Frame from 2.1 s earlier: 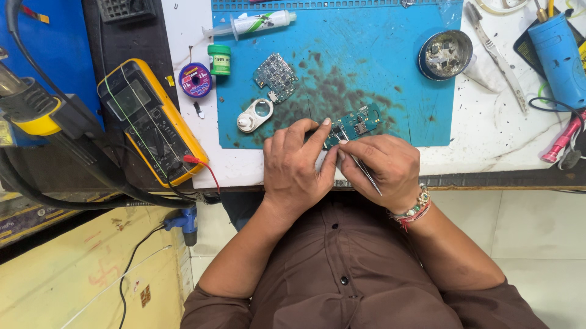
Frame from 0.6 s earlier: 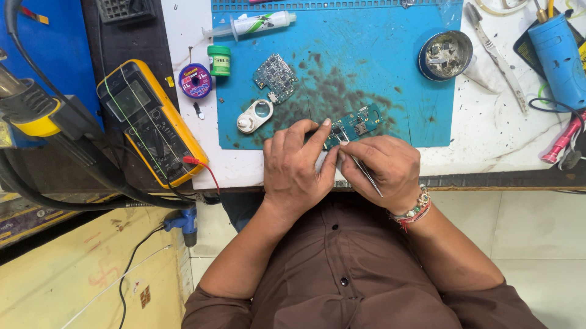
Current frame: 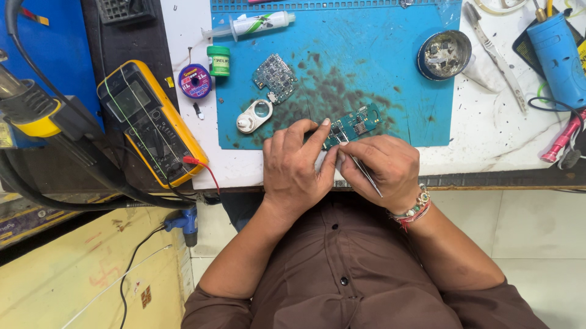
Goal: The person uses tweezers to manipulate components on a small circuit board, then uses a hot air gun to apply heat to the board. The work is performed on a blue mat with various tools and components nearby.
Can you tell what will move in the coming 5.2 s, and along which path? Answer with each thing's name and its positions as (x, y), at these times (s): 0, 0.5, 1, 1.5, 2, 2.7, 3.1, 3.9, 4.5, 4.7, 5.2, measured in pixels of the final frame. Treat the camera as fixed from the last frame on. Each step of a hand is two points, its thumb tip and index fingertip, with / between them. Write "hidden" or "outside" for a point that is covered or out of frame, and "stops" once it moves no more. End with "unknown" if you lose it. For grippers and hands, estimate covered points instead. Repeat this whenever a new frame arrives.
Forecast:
metal tweezers: (360, 164) (359, 164) (363, 168) (365, 176) (371, 175) (380, 170) (378, 169) (374, 159) (369, 162) stops
left hand: (333, 151)/(327, 121) (334, 153)/(327, 121) outside/(398, 318) outside outside outside outside (340, 152)/(328, 118) (341, 153)/(330, 125) stops
right hand: (343, 155)/(344, 146) (343, 155)/(344, 145) (349, 158)/(350, 149) (352, 161)/(353, 151) (356, 160)/(359, 151) (364, 157)/(366, 148) (363, 157)/(366, 148) (357, 152)/(361, 138) (354, 155)/(357, 144) stops

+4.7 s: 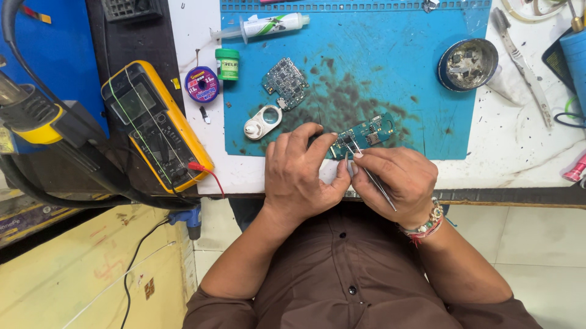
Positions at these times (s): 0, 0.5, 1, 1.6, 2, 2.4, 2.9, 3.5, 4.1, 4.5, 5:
green circuit board: (362, 137) (363, 137) (362, 136) (361, 137) (362, 137) (361, 137) (362, 137) (362, 136) (362, 137) (354, 145) (349, 154)
metal tweezers: (371, 175) (369, 174) (368, 174) (368, 178) (369, 178) (370, 178) (369, 178) (366, 177) (369, 176) (378, 152) (381, 170)
left hand: (343, 163)/(333, 135) (344, 163)/(333, 136) (343, 163)/(334, 137) (341, 166)/(334, 137) (341, 163)/(334, 137) (342, 163)/(334, 137) (341, 163)/(334, 137) (340, 163)/(334, 137) (340, 161)/(334, 137) (338, 172)/(343, 134) (331, 156)/(336, 130)
right hand: (356, 167)/(360, 157) (354, 168)/(357, 156) (353, 168)/(356, 155) (353, 171)/(354, 160) (355, 170)/(355, 160) (355, 169)/(356, 159) (355, 170)/(355, 161) (350, 171)/(350, 159) (353, 166)/(357, 155) (362, 151)/(366, 130) (367, 157)/(373, 141)

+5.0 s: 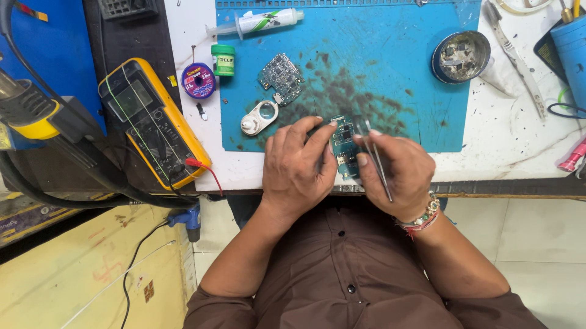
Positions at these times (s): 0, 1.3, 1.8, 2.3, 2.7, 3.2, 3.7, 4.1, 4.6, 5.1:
left hand: (328, 150)/(332, 123) (342, 156)/(334, 126) stops
right hand: (363, 150)/(369, 133) (355, 154)/(362, 142) stops

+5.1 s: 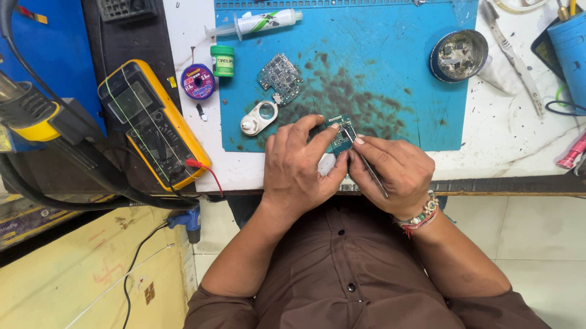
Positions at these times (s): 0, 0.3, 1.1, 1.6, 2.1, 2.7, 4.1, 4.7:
green circuit board: (344, 146) (344, 146) (344, 145) (344, 145) (346, 145) (341, 147) (336, 135) (329, 137)
metal tweezers: (366, 161) (366, 161) (367, 163) (366, 160) (380, 184) (390, 160) (374, 163) (382, 182)
left hand: (344, 156)/(334, 126) (343, 156)/(334, 126) (343, 154)/(334, 125) (343, 154)/(335, 125) (339, 163)/(345, 152) (362, 172)/(330, 124) (341, 149)/(331, 119) (340, 159)/(339, 150)
right hand: (355, 156)/(358, 141) (356, 156)/(359, 142) (356, 155)/(359, 142) (355, 155)/(359, 140) (360, 177)/(359, 167) (373, 152)/(383, 139) (361, 154)/(365, 144) (364, 174)/(365, 164)

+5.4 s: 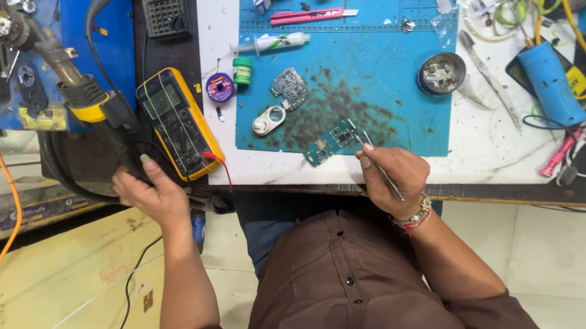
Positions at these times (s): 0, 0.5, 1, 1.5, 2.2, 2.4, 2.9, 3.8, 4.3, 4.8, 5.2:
metal tweezers: (381, 166) (348, 199) (375, 181) (402, 163) (395, 144) (386, 148) (380, 152) stops
black and yellow hot air gun: (102, 123) (271, 127) (342, 174) (270, 131) (299, 56) (303, 57) stops
left hand: (144, 161)/(126, 162) (246, 189)/(226, 172) (324, 275)/(306, 227) (232, 117)/(229, 114) (310, 16)/(299, 43) (320, 22)/(306, 49) (326, 25)/(310, 46) (325, 21)/(310, 44) (321, 19)/(308, 43) (323, 21)/(309, 43) (323, 23)/(310, 47)
right hand: (365, 155)/(365, 145) (336, 192)/(339, 194) (315, 189)/(319, 179) (384, 154)/(385, 140) (383, 136)/(392, 117) (377, 142)/(381, 123) (370, 149)/(376, 141) stops

